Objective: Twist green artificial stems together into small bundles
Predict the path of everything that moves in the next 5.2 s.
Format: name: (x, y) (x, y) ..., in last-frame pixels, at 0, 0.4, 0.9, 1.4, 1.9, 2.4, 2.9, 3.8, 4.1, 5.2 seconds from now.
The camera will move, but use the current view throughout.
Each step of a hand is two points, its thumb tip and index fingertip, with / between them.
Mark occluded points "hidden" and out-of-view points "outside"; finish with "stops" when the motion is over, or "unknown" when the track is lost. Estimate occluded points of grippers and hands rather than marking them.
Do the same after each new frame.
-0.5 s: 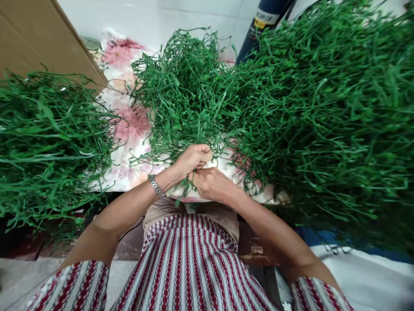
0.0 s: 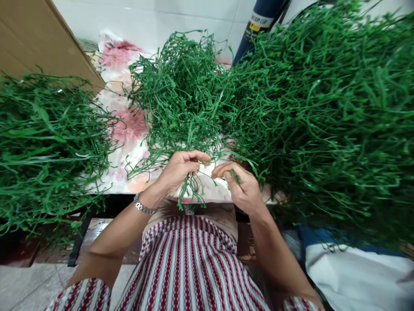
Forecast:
small bundle of green stems: (193, 184) (202, 188) (202, 181) (205, 183) (205, 186) (202, 186) (199, 191) (201, 209) (204, 215) (205, 183)
left hand: (203, 168)/(210, 161) (212, 178)/(209, 170) (202, 178)/(200, 165) (194, 181)/(201, 180) (191, 183)/(195, 185) (202, 186)/(199, 185) (196, 186)/(187, 198) (195, 210)/(182, 222) (198, 223)/(192, 233) (205, 158)/(204, 163)
right hand: (224, 172)/(217, 177) (215, 173)/(212, 172) (208, 167)/(207, 167) (203, 179)/(201, 171) (207, 179)/(204, 174) (203, 181)/(202, 183) (199, 188)/(195, 179) (198, 213)/(206, 217) (205, 222)/(207, 230) (202, 182)/(203, 183)

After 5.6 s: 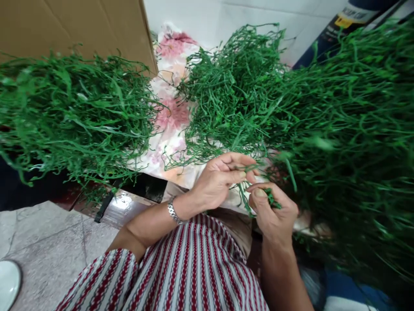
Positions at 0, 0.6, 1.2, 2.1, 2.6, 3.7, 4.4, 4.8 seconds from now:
small bundle of green stems: (252, 192) (263, 197) (272, 203) (255, 196) (254, 200) (233, 226) (229, 205) (231, 207)
long branched green stem: hidden hidden hidden hidden (319, 221) (212, 251) (283, 208) (280, 224)
left hand: (253, 176)/(255, 163) (266, 176)/(266, 162) (269, 179)/(277, 166) (246, 193)/(248, 187) (239, 200)/(252, 204) (236, 225)/(210, 221) (233, 190)/(216, 198) (236, 196)/(219, 204)

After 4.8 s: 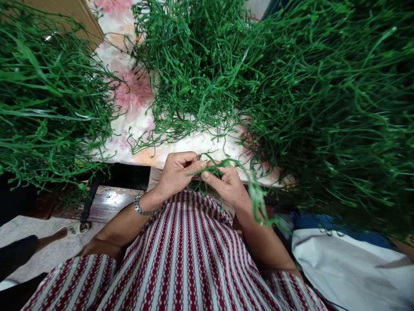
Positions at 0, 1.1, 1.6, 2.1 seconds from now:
small bundle of green stems: (206, 175) (207, 176) (211, 179) (221, 183)
long branched green stem: (249, 180) (176, 206) (127, 174) (125, 115)
left hand: (209, 163)/(194, 174) (207, 156)/(202, 167) (208, 156)/(206, 163) (196, 140)/(193, 151)
right hand: (200, 173)/(203, 178) (200, 174)/(200, 177) (206, 174)/(203, 176) (219, 177)/(213, 182)

